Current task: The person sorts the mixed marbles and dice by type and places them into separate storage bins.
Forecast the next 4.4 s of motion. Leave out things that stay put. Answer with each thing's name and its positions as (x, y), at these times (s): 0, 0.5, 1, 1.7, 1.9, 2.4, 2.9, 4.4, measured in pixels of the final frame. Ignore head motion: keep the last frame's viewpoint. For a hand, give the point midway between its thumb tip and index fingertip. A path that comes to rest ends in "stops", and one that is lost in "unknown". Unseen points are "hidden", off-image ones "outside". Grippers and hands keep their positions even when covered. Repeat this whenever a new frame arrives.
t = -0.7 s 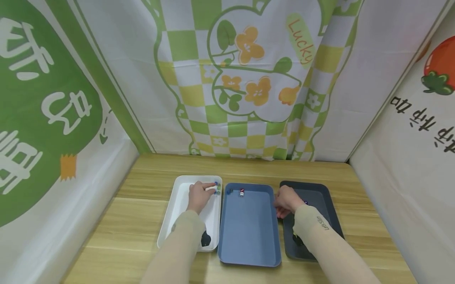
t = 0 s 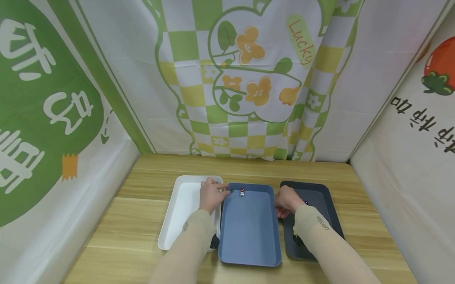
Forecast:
blue glass marble: hidden hidden hidden (230, 190) (227, 187) (220, 186) (216, 185) (213, 194)
left hand: (223, 188) (223, 191) (221, 193) (224, 187) (221, 185) (214, 183) (209, 184) (207, 193)

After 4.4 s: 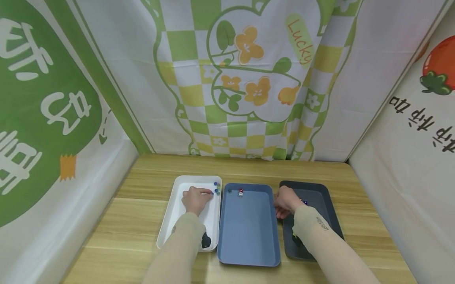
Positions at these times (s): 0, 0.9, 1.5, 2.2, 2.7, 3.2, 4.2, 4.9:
dark green glass marble: (230, 191) (230, 191) (230, 191) (230, 191) (231, 192) (232, 195) (216, 187) (214, 194)
left hand: (207, 193) (203, 189) (213, 185) (224, 190) (225, 192) (226, 194) (210, 188) (208, 195)

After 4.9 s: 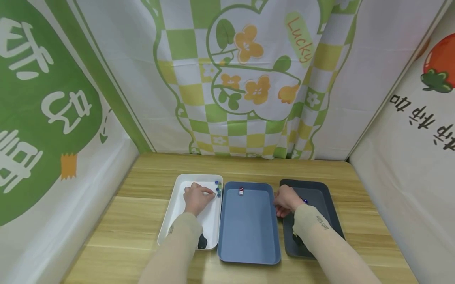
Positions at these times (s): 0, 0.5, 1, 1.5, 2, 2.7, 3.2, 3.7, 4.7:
left hand: (208, 193) (209, 194) (211, 192) (207, 190) (209, 200) (216, 216) stops
right hand: (268, 203) (268, 203) (268, 203) (268, 203) (268, 196) (245, 188) (235, 191) (235, 193) (235, 197)

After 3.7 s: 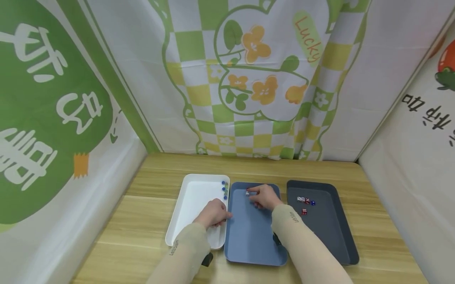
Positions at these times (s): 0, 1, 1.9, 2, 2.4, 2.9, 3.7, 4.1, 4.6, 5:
white die: (247, 193) (249, 199) (250, 200) (249, 200) (250, 200) (252, 199) (251, 195) (250, 195) (255, 192) (263, 191)
right hand: (241, 193) (242, 197) (243, 199) (243, 200) (243, 200) (245, 199) (243, 194) (242, 193) (248, 192) (255, 191)

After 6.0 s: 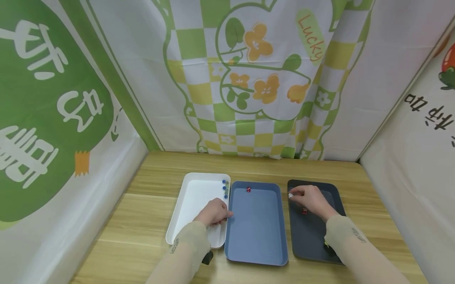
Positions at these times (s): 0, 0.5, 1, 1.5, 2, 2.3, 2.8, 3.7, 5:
white die: (290, 196) (297, 203) (296, 207) stops
red die: (248, 189) (248, 189) (248, 189) (248, 189) (248, 189) (248, 189) (248, 189) (248, 189) (250, 199)
right hand: (282, 194) (288, 202) (287, 206) (288, 209) (286, 200) (275, 188) (252, 185) (243, 190) (244, 200)

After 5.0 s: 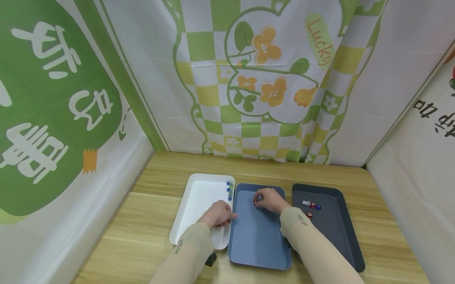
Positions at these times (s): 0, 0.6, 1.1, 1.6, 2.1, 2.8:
red die: (255, 202) (255, 204) (256, 202) (270, 199) (292, 201) (309, 216)
right hand: (248, 202) (248, 204) (250, 202) (262, 197) (284, 199) (299, 216)

